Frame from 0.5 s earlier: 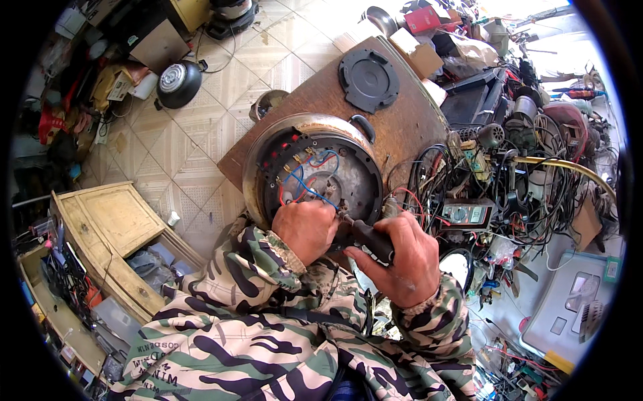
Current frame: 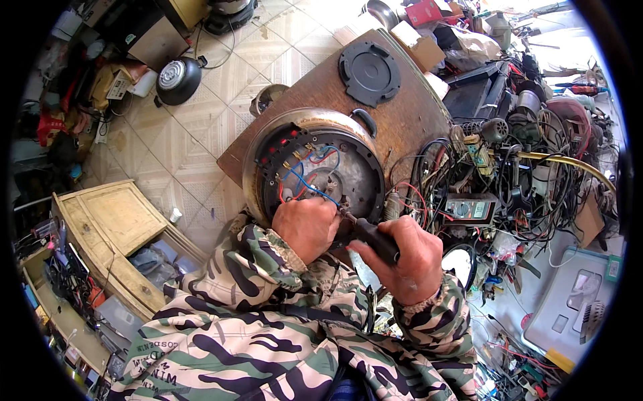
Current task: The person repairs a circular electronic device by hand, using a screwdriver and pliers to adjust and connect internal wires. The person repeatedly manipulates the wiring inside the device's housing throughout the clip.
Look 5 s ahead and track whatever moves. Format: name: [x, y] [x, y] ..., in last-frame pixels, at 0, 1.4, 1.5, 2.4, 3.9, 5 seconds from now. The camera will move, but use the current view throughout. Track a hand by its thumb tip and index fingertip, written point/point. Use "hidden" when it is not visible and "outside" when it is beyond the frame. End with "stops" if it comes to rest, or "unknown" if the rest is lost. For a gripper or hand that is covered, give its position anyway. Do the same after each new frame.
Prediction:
black-handled soldering iron: [374, 238] [414, 228] [430, 239] [376, 265] [374, 263] [379, 259]
left hand: [334, 218]/[326, 216] [330, 211]/[327, 203] [327, 211]/[332, 202] [333, 227]/[336, 222] [338, 221]/[340, 217] [330, 220]/[336, 216]
right hand: [358, 245]/[380, 232] [415, 226]/[426, 224] [456, 239]/[451, 237] [392, 268]/[391, 270] [394, 266]/[388, 269] [401, 263]/[394, 263]

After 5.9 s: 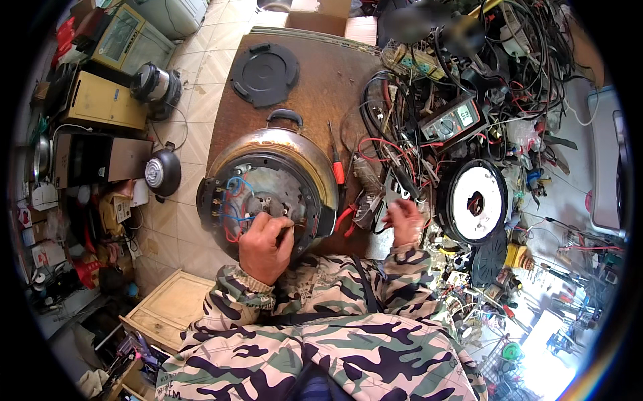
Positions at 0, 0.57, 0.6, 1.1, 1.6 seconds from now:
red-handled pliers: [349, 215] [349, 215] [349, 215] [354, 214] [266, 246]
worn grey glue gun: [369, 183] [374, 171] [372, 172] stops
right hand: [390, 205]/[394, 198] [372, 203]/[389, 204] [368, 204]/[385, 207] [356, 214]/[360, 219] [361, 223]/[365, 210]

